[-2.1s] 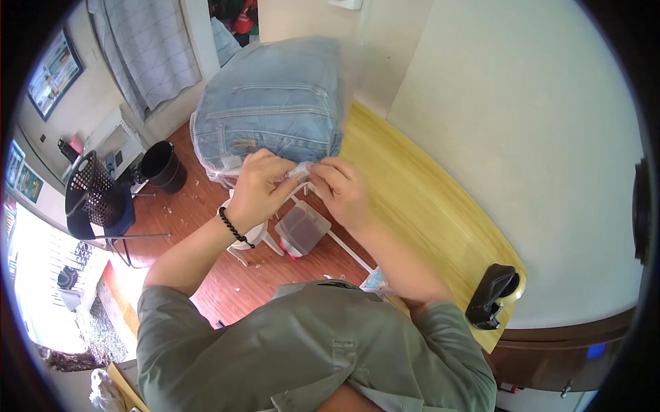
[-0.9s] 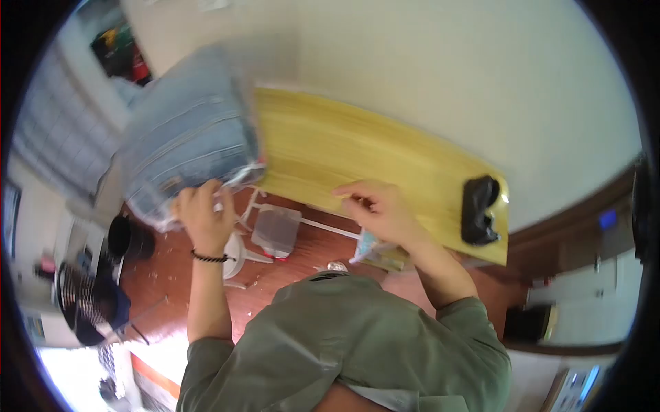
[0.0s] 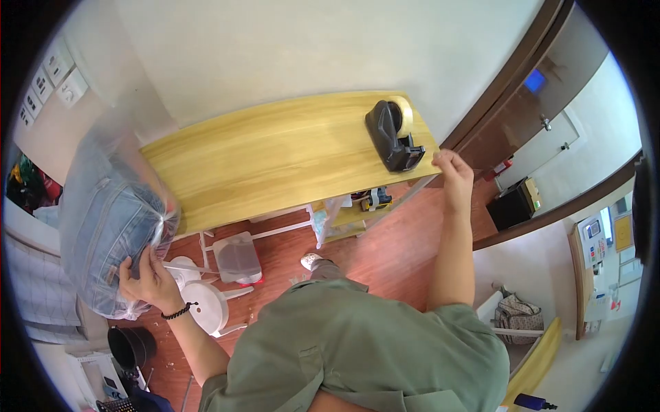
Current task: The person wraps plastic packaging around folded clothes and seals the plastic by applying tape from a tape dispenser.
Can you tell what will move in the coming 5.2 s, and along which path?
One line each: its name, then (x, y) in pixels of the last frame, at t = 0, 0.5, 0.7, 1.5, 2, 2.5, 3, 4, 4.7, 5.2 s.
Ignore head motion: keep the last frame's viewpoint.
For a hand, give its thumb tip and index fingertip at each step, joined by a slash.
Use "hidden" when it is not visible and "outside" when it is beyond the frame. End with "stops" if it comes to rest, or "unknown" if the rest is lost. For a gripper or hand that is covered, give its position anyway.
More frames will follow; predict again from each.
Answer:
folded clothes in clear plastic bag: (115, 218) (115, 233) (116, 243) (116, 243) (116, 243) (116, 243) (128, 222) (119, 226) (114, 243) (96, 265)
strip of clear tape: hidden (400, 175) (302, 216) (200, 253) (159, 248) hidden hidden hidden hidden hidden
strip of clear tape: hidden hidden hidden hidden hidden hidden hidden hidden (418, 178) (167, 249)
left hand: (151, 251)/(145, 248) (151, 256)/(148, 253) (196, 262)/(188, 258) (209, 262)/(205, 258) (162, 238)/(166, 247) (179, 241)/(164, 240) (147, 232)/(99, 226) (106, 302)/(105, 299) (117, 322)/(100, 327) (142, 306)/(99, 309)
right hand: (437, 154)/(434, 160) (409, 180)/(410, 182) (326, 211)/(328, 211) (197, 244)/(202, 236) (153, 239)/(151, 234) (144, 201)/(155, 189) (406, 182)/(410, 184) (408, 137)/(403, 141) (419, 184)/(416, 187) (185, 248)/(191, 250)

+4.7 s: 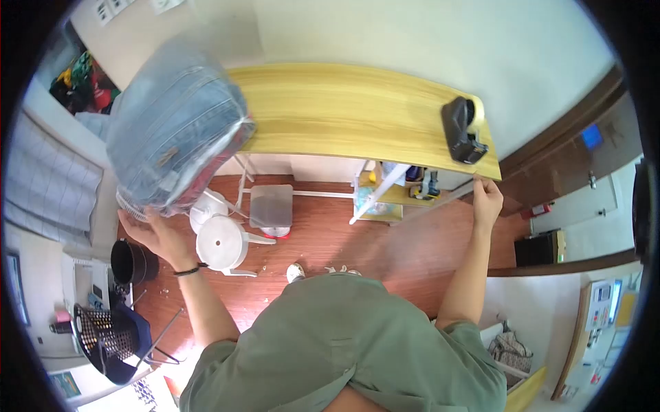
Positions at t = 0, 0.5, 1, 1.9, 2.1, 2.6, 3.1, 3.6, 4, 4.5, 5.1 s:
folded clothes in clear plastic bag: (177, 132) (156, 136) (160, 114) (177, 97) (174, 101) (159, 122) (209, 90) (191, 70) (236, 80) (247, 72) (254, 67)
strip of clear tape: (475, 173) (236, 148) (237, 126) hidden hidden hidden hidden hidden hidden hidden hidden
left hand: (146, 207)/(122, 210) (186, 195)/(139, 180) (214, 139)/(198, 102) (207, 187)/(167, 181) (131, 191)/(112, 201) (145, 241)/(137, 224) (326, 156)/(322, 129) (272, 184)/(250, 166) (316, 180)/(325, 151) (317, 110)/(321, 108) (334, 107)/(335, 106)
right hand: (475, 178)/(471, 180) (257, 152)/(262, 157) (248, 121)/(257, 116) (303, 60)/(313, 45) (291, 91)/(322, 62) (257, 53)/(276, 22) outside/(117, 369) (310, 173)/(293, 127) (315, 124)/(321, 120) (320, 129)/(331, 121) (332, 132)/(331, 121)

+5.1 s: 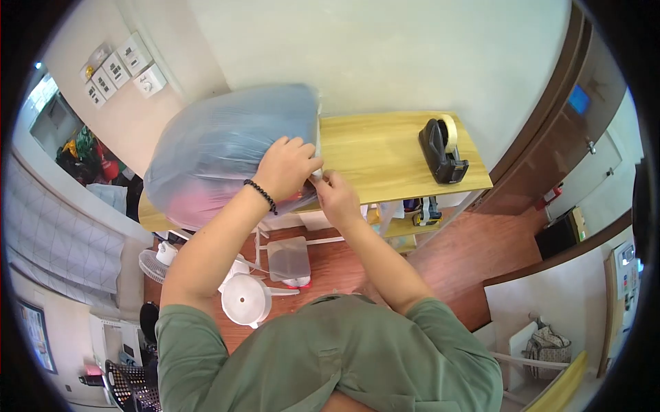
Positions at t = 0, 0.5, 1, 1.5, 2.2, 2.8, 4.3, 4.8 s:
folded clothes in clear plastic bag: (232, 152) (229, 151) (230, 153) (233, 149) (171, 173) (171, 173) (228, 155) (230, 151)
left hand: (309, 170)/(310, 169) (307, 175)/(309, 171) (308, 160)/(309, 158) (311, 161)/(312, 161) (175, 257)/(152, 245) (86, 197)/(121, 137) (325, 211)/(320, 187) (311, 162)/(314, 160)
right hand: (316, 190)/(313, 180) (309, 187)/(318, 176) (322, 168)/(327, 161) (314, 162)/(322, 162) (365, 115)/(367, 85) (161, 96)/(140, 120) (317, 173)/(318, 167) (320, 178)/(319, 167)

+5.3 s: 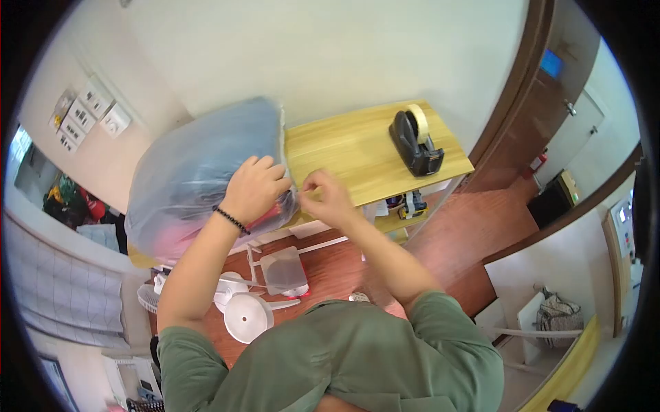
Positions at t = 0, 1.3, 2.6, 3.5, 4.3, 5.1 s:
folded clothes in clear plastic bag: (206, 177) (207, 181) (199, 184) (193, 201) (195, 195) (199, 199)
strip of clear tape: hidden hidden hidden hidden (429, 139) (423, 166)
left hand: (281, 189)/(281, 189) (252, 199)/(253, 181) (267, 200)/(260, 192) (286, 182)/(284, 171) (281, 161)/(286, 141) (279, 159)/(285, 148)
right hand: (306, 188)/(310, 185) (405, 185)/(409, 194) (289, 146)/(296, 139) (292, 186)/(285, 177) (433, 145)/(434, 148) (424, 168)/(423, 172)

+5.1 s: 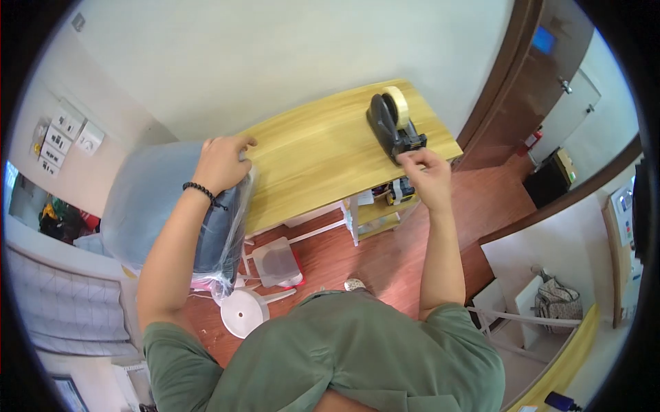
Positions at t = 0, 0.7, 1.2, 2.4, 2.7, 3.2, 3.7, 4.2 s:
folded clothes in clear plastic bag: (170, 211) (169, 210) (166, 214) (169, 213) (160, 222) (198, 188) (207, 199) (201, 196)
black tape dispenser: (395, 124) (395, 124) (395, 124) (395, 124) (395, 124) (395, 124) (394, 126) (370, 105)
strip of clear tape: (402, 156) (252, 162) hidden hidden hidden hidden hidden hidden
left hand: (244, 160)/(250, 147) (252, 168)/(247, 156) (247, 169)/(247, 152) (236, 239)/(181, 225) (220, 284)/(193, 270) (142, 259)/(139, 254) (176, 300)/(162, 293) (220, 332)/(208, 331)
right hand: (403, 158)/(403, 162) (255, 164)/(265, 165) (256, 149)/(253, 143) (207, 123)/(213, 109) (228, 125)/(230, 106) (375, 116)/(391, 88) (390, 147)/(423, 133) (388, 126)/(400, 103)

